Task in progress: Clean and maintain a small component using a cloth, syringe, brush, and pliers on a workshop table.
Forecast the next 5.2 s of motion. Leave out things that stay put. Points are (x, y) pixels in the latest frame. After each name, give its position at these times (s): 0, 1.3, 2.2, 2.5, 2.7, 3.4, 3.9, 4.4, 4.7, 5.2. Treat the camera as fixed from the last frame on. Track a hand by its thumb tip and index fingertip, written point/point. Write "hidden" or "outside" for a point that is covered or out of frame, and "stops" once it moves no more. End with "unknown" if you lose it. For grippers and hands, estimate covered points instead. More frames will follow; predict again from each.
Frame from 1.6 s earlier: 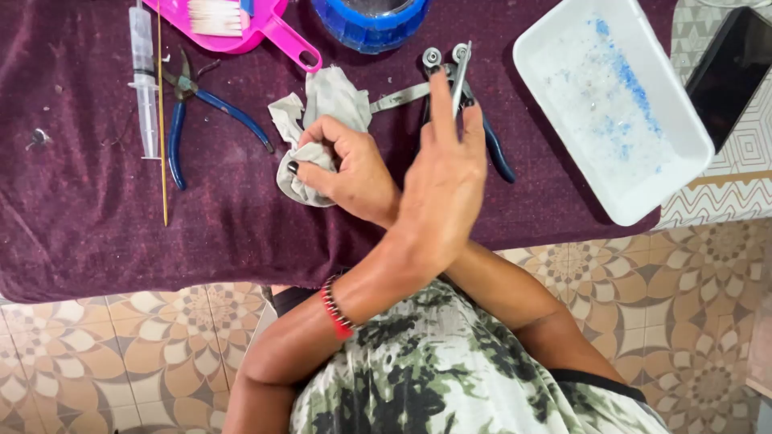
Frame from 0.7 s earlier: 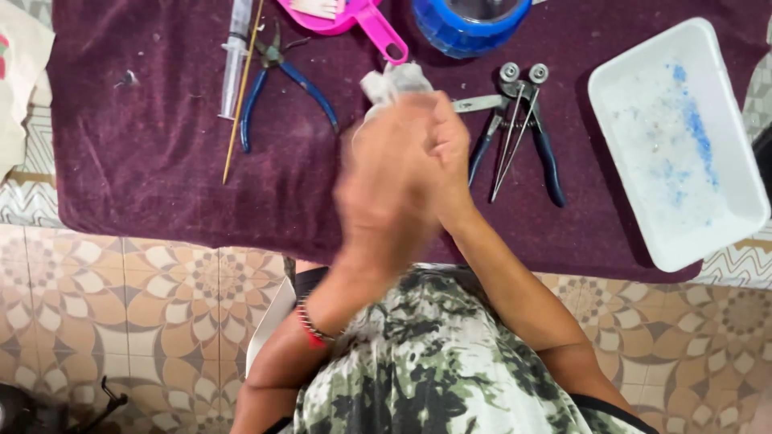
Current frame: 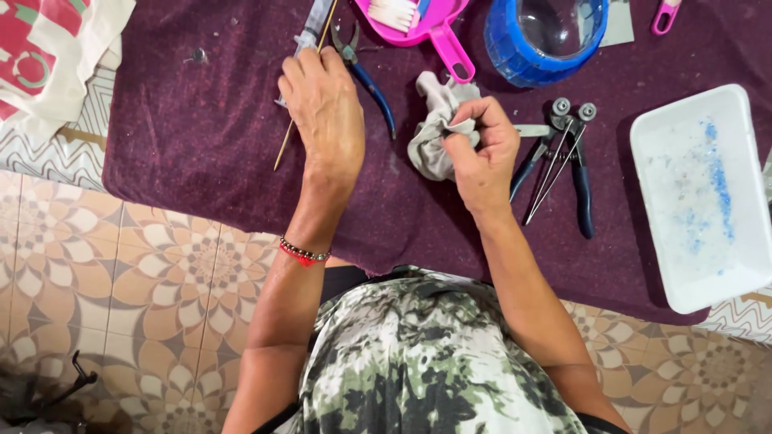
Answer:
crumpled light grey cloth: (442, 127) (487, 105) (479, 110) (459, 100) (448, 102) (442, 100) (467, 97) (479, 116) (464, 128) (428, 108)
blue-handled pliers: (356, 70) (394, 129) (412, 150) (414, 101) (416, 103) (416, 132) (426, 134) (438, 134) (433, 140) (407, 145)
left hand: (320, 75)/(330, 62) (417, 107)/(403, 139) (416, 117)/(423, 151) (413, 114)/(432, 109) (413, 123)/(421, 135) (415, 149)/(439, 129) (428, 145)/(442, 100) (451, 138)/(442, 136) (444, 148)/(421, 163) (426, 149)/(432, 139)
right hand: (448, 137)/(457, 126) (517, 82)/(531, 78) (498, 90)/(511, 81) (444, 118)/(460, 76) (435, 112)/(449, 93) (435, 108)/(444, 73) (459, 95)/(455, 94) (469, 97)/(457, 91) (463, 94)/(449, 79) (427, 128)/(426, 87)

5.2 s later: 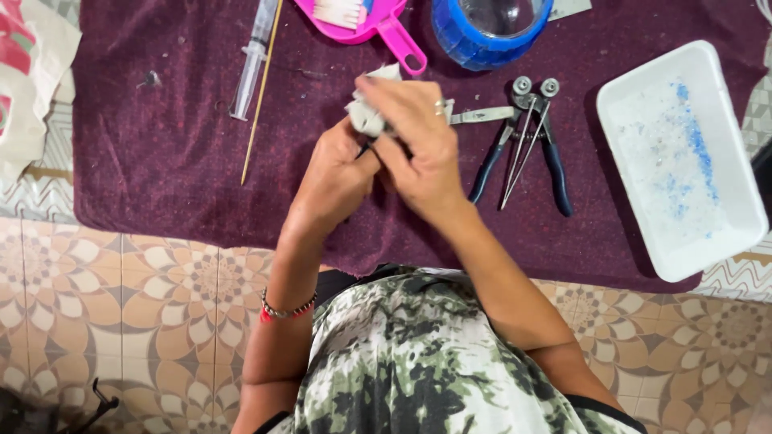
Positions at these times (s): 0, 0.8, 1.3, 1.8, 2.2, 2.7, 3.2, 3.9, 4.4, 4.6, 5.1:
crumpled light grey cloth: (372, 106) (385, 111) (436, 90) (399, 97) (433, 132) (380, 122) (369, 130) (373, 128) (370, 142) (377, 139) (368, 141)
blue-handled pliers: (365, 145) (367, 140) (383, 145) (365, 123) (344, 102) (350, 87) (354, 96) (346, 94) (344, 102) (337, 102) (330, 101)
left hand: (383, 146)/(388, 136) (374, 156)/(384, 152) (379, 156)/(396, 140) (352, 104)/(371, 109) (328, 88)/(341, 103) (340, 86)/(355, 61) (341, 96)/(348, 75) (342, 92)/(328, 81) (339, 97)/(329, 94) (334, 94)/(324, 91) (333, 94)/(320, 91)
right hand: (375, 126)/(364, 85) (391, 116)/(385, 99) (461, 57)/(460, 47) (391, 108)/(398, 107) (441, 87)/(431, 87) (369, 117)/(367, 100) (352, 148)/(352, 140) (349, 122)/(351, 110) (338, 128)/(351, 141) (362, 157)/(370, 164) (346, 137)/(356, 149)

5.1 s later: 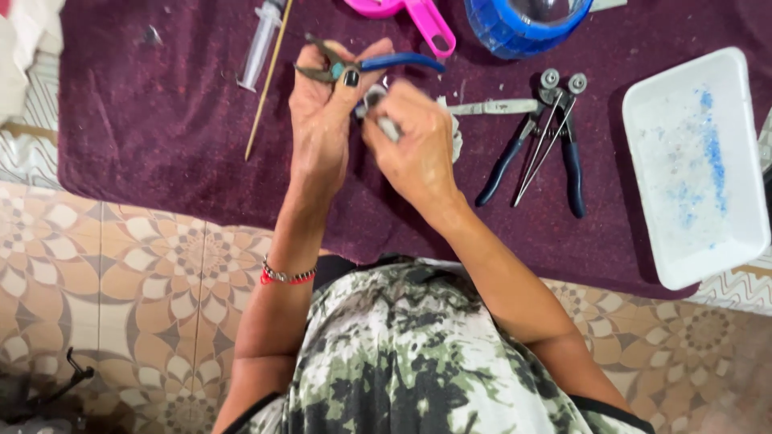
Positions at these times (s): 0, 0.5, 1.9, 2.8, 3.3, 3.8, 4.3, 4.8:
crumpled light grey cloth: (388, 123) (417, 155) (407, 185) stops
blue-handled pliers: (356, 75) (324, 73) (369, 114) stops
flat silver metal scraper: (492, 107) (492, 107) (425, 119) (424, 123) (416, 125) (425, 119) (420, 122) (411, 130)
left hand: (360, 68)/(346, 63) (316, 73)/(308, 57) (374, 135)/(365, 98) stops
right hand: (368, 117)/(378, 130) (411, 138)/(422, 168) (426, 134)/(422, 114) (426, 132)/(420, 114) (420, 135)/(416, 119) (430, 128)/(422, 113) (424, 136)/(418, 119) (415, 142)/(408, 127)

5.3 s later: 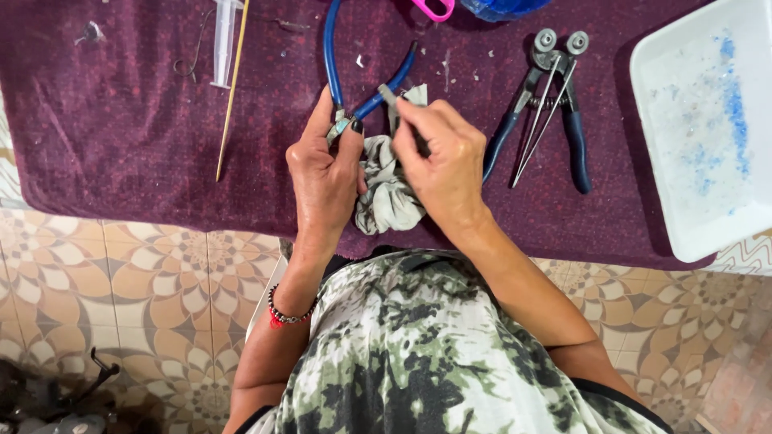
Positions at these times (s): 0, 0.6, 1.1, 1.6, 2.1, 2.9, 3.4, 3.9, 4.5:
flat silver metal scraper: (397, 108) (391, 116) (405, 107) (403, 114) (419, 86) (414, 99) stops
left hand: (355, 133)/(339, 87) (358, 128)/(345, 89) (357, 121)/(347, 84) (342, 121)/(353, 102) (336, 114)/(333, 138) (337, 122)/(355, 118) (335, 118)/(356, 116) (334, 117)/(355, 115) (336, 119)/(352, 124)
right hand: (400, 125)/(391, 107) (396, 128)/(386, 111) (404, 116)/(396, 100) (401, 123)/(394, 110) (422, 93)/(412, 72) (416, 106)/(405, 88) (414, 108)/(405, 90) (411, 112)/(400, 95) (416, 112)/(408, 92)

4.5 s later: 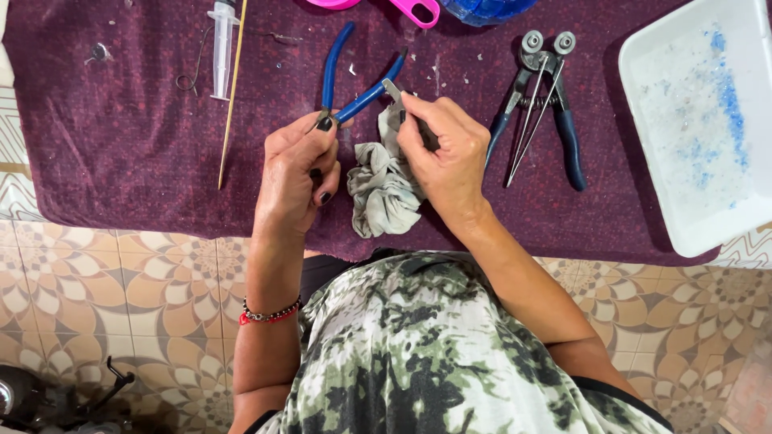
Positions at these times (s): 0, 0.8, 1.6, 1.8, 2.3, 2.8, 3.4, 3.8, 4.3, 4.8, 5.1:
crumpled light grey cloth: (384, 183) (384, 183) (384, 183) (384, 183) (384, 183) (384, 183) (397, 114) (399, 96) (418, 97) (371, 142) (385, 107)
blue-handled pliers: (338, 105) (342, 107) (348, 114) (351, 116) (359, 121) (314, 107) (342, 117) (354, 145) (311, 158) (341, 152) (351, 148)
flat silver metal scraper: (404, 107) (407, 111) (387, 139) (393, 125) (410, 106) (435, 93) (466, 121) stops
left hand: (332, 127)/(348, 131) (333, 126)/(346, 134) (350, 141)/(355, 123) (349, 142)/(354, 122) (350, 148)/(355, 132) (322, 130)/(328, 126) (341, 136)/(355, 135) (361, 166)/(364, 158) (299, 175)/(331, 176) (347, 166)/(348, 161) (362, 175)/(351, 157)
right hand: (409, 118)/(399, 99) (407, 121)/(395, 103) (388, 143)/(380, 133) (392, 130)/(381, 122) (413, 122)/(404, 111) (442, 110)/(443, 94) (406, 146)/(439, 74) (389, 105)/(393, 63) (411, 101)/(423, 63) (367, 140)/(376, 93) (383, 106)/(405, 58)

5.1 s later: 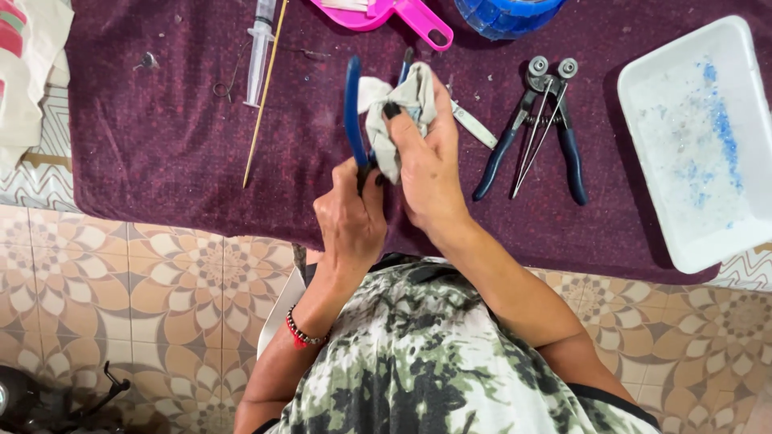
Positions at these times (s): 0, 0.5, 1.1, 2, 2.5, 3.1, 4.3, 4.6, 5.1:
crumpled light grey cloth: (397, 113) (444, 108) (458, 95) (503, 81) (481, 88) (511, 76) (472, 51) (530, 8) (537, 162)
blue-handled pliers: (363, 151) (372, 129) (396, 135) (382, 97) hidden hidden (430, 109) (441, 122) (514, 108)
left hand: (373, 176)/(363, 159) (365, 162)/(352, 139) (396, 155)/(380, 137) (380, 100)/(370, 114) (422, 124)/(406, 123) (418, 116)/(411, 133) (432, 121)/(416, 132) (442, 123)/(414, 138) (477, 112)/(499, 97)
right hand: (395, 112)/(417, 71) (458, 121)/(451, 109) (443, 94)/(471, 45) (492, 82)/(489, 64) (460, 88)/(495, 9) (485, 83)/(497, 31) (459, 77)/(448, 29) (528, 30)/outside (522, 169)/(531, 121)

